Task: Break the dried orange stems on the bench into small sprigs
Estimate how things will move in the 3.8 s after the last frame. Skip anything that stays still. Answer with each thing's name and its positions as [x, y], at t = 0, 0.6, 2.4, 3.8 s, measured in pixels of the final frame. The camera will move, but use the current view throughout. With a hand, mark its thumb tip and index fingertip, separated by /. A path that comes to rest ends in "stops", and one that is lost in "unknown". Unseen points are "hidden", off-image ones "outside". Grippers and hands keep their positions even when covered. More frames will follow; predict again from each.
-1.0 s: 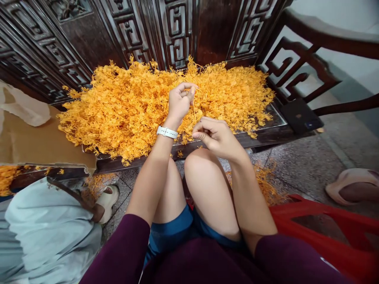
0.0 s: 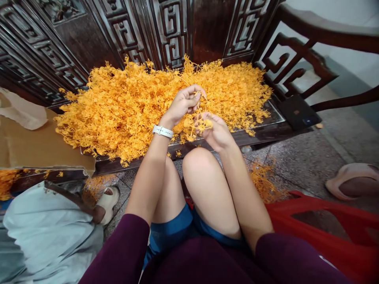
branched dried orange stem: [200, 109] [162, 100] [150, 86] [161, 85]
left hand: [205, 93]/[204, 97] [162, 82]/[164, 77] [154, 73]/[158, 79] [165, 80]/[167, 79]
right hand: [202, 114]/[201, 116] [191, 171]/[192, 168] [205, 183]/[203, 181] [180, 151]/[194, 163]

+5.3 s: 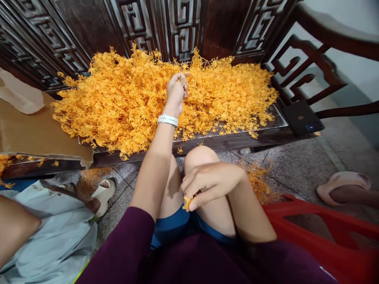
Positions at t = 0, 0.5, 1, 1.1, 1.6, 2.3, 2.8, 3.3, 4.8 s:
branched dried orange stem: [180, 80] [183, 80] [174, 81] [175, 85] [174, 87] [200, 96] [229, 116] [220, 122] [221, 118]
small orange sprig: [187, 203] [227, 122] [225, 136] hidden hidden hidden hidden hidden hidden
left hand: [184, 70]/[187, 74] [184, 72]/[188, 73] [174, 72]/[181, 63] [175, 73]/[182, 64] [185, 70]/[188, 74] [203, 67]/[212, 79] [231, 106]/[226, 82] [222, 100]/[227, 80] [229, 116]/[216, 113]
right hand: [202, 212]/[198, 217] [231, 115]/[232, 136] [230, 134]/[215, 131] [250, 109]/[227, 109] [232, 114]/[231, 115] [200, 119]/[204, 116] [228, 108]/[229, 110] [220, 111]/[225, 118] [231, 113]/[228, 119]

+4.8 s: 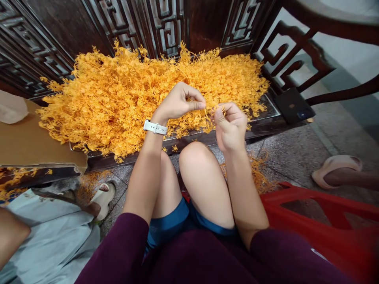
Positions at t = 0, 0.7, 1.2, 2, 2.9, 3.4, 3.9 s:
branched dried orange stem: [209, 113] [185, 91] [196, 103] [205, 108] [157, 78] [176, 81] [193, 84]
small orange sprig: hidden hidden hidden hidden [188, 148] [214, 130] hidden
left hand: [216, 109]/[205, 108] [195, 88]/[186, 91] [203, 102]/[194, 103] [210, 100]/[199, 102] [173, 67]/[168, 79] [183, 72]/[179, 83] [197, 77]/[193, 87]
right hand: [218, 107]/[217, 113] [247, 103]/[218, 108] [207, 112]/[216, 97] [215, 116]/[205, 117] [191, 144]/[179, 143] [221, 108]/[210, 118] [237, 76]/[212, 73]

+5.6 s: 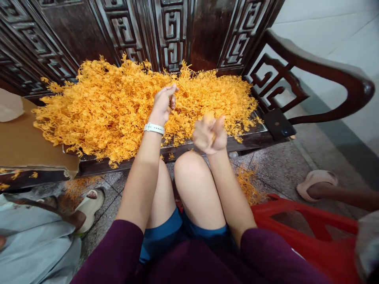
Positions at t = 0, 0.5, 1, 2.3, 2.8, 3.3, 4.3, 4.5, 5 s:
branched dried orange stem: [175, 95] [175, 98] [174, 92] hidden [187, 82] [198, 73] [221, 59] [210, 51] [196, 48]
left hand: [175, 75]/[176, 91] [175, 72]/[178, 90] [170, 69]/[174, 90] unknown
right hand: [205, 128]/[193, 135] [212, 114]/[211, 122] [213, 112]/[210, 119] unknown

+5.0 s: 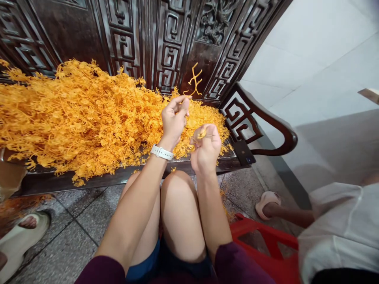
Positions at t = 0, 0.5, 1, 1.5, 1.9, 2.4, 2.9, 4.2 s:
branched dried orange stem: [193, 85] [194, 85] [163, 83] [193, 93] [168, 87] [185, 89] [186, 95] [175, 90]
small orange sprig: [201, 134] [203, 139] [240, 132] hidden hidden hidden hidden hidden
left hand: [190, 99]/[192, 100] [190, 99]/[190, 99] [166, 90]/[171, 93] [191, 103]/[194, 106] [170, 95]/[172, 97] [180, 101]/[184, 103] [182, 104]/[185, 106] [173, 101]/[178, 106]
right hand: [210, 126]/[199, 137] [199, 141]/[191, 147] [241, 131]/[234, 137] [196, 125]/[195, 133] [169, 219]/[173, 220] [201, 139]/[197, 140] [208, 135]/[201, 130] [219, 139]/[212, 140]

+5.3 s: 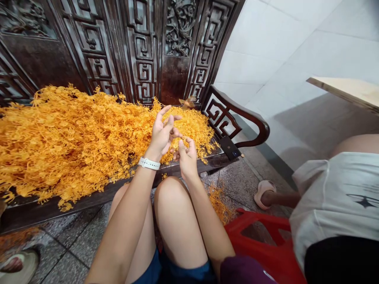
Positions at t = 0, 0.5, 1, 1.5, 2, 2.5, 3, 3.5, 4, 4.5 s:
branched dried orange stem: [178, 136] [170, 138] [136, 115] [128, 106] [158, 127] [156, 138] [123, 109] [141, 113] [144, 115] [149, 134]
forked orange stem piece: hidden hidden hidden hidden hidden hidden [144, 203] [208, 148] hidden hidden
left hand: [175, 113]/[172, 107] [159, 109]/[160, 113] [133, 112]/[136, 115] [124, 106]/[129, 108] [149, 107]/[155, 108] [138, 111]/[141, 115] [119, 108]/[122, 112] [137, 112]/[141, 114] [139, 110]/[144, 112] [149, 110]/[157, 118]
right hand: [179, 139]/[182, 139] [173, 144]/[176, 149] [135, 216]/[136, 213] [189, 129]/[178, 129] [164, 134]/[164, 142] [165, 137]/[163, 144] [143, 206]/[135, 202] [207, 144]/[205, 144] [202, 125]/[202, 125] [188, 129]/[176, 131]

